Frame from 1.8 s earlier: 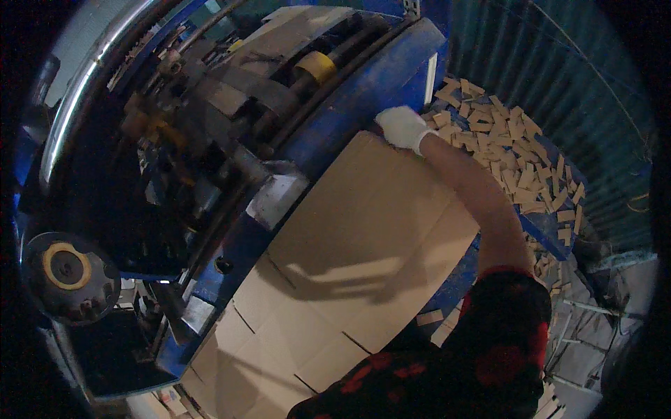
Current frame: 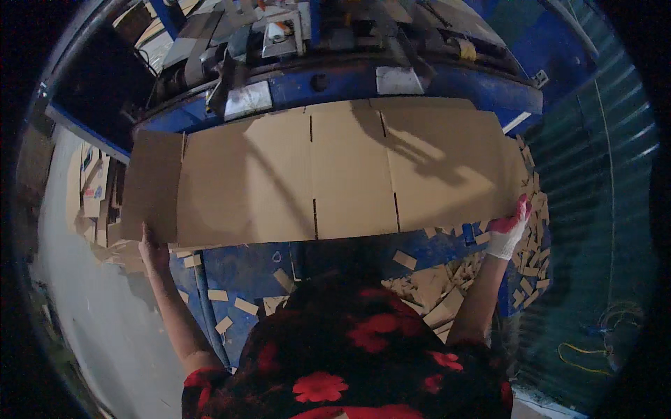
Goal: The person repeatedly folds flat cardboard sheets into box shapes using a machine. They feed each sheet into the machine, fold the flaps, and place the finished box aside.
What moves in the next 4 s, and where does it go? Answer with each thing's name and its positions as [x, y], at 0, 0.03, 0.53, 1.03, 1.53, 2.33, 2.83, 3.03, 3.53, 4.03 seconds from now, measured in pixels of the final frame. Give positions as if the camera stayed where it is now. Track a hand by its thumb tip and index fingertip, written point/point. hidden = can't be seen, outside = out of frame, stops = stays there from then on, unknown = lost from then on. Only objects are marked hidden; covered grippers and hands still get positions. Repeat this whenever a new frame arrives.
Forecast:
brown cardboard box blank: [325, 173] [324, 174] [324, 203] [318, 186] [317, 99] [251, 29] hidden hidden hidden hidden
brown cardboard box blank: hidden hidden [308, 180] [308, 180] [308, 180] [308, 180] [286, 190] [321, 180] [323, 178] [291, 193]
left hand: [138, 227]/[140, 220] [138, 228]/[141, 220] [169, 246]/[160, 233] [242, 225]/[246, 199] [240, 133]/[245, 106] [261, 88]/[258, 67] [178, 241]/[155, 241] [165, 239]/[146, 239] [141, 233]/[133, 234] [199, 248]/[185, 229]
right hand: [519, 200]/[520, 191] [520, 202]/[521, 192] [522, 216]/[522, 203] [393, 234]/[372, 217] [376, 129]/[356, 118] [383, 65]/[374, 44] [453, 211]/[463, 181] [493, 218]/[508, 218] [494, 209]/[506, 199] [418, 240]/[414, 218]

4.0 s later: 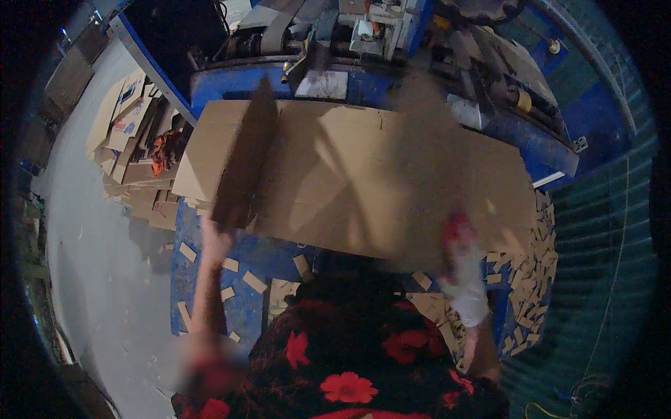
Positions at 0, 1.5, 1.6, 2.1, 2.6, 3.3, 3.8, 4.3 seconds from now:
brown cardboard box blank: [208, 152] [330, 167] [334, 174] [378, 184] [327, 180] [392, 125] [339, 32] hidden
left hand: [232, 214]/[224, 190] [203, 181]/[179, 181] [201, 194]/[179, 194] [162, 188]/[141, 178] [178, 191]/[175, 181] [300, 141]/[308, 116] [337, 64]/[337, 56] outside
right hand: [449, 263]/[451, 242] [500, 221]/[527, 208] [505, 243]/[533, 237] [525, 252]/[541, 250] [396, 255]/[391, 229] [445, 187]/[437, 171] [444, 94]/[436, 78] [486, 198]/[505, 182]

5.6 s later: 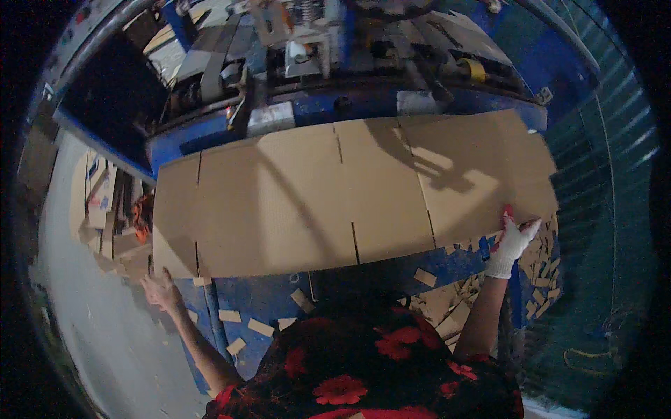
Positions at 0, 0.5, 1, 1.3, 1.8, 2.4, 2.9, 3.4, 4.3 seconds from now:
brown cardboard box blank: [346, 194] [348, 211] [349, 161] [340, 112] hidden hidden hidden hidden hidden
brown cardboard box blank: hidden hidden [201, 208] [201, 208] [346, 182] [344, 210] [329, 204] [347, 159] hidden
left hand: [161, 261]/[145, 262] [172, 258]/[172, 248] [262, 216]/[263, 189] [265, 151]/[269, 122] [218, 181]/[209, 160] [163, 257]/[144, 252] [161, 256]/[151, 246] [262, 212]/[263, 182] [205, 191]/[189, 179]
right hand: [507, 214]/[535, 211] [543, 207]/[549, 193] [422, 207]/[396, 188] [405, 140]/[381, 125] [429, 147]/[434, 122] [498, 248]/[511, 247] [430, 273]/[443, 238] [432, 198]/[408, 178] [443, 155]/[446, 132]

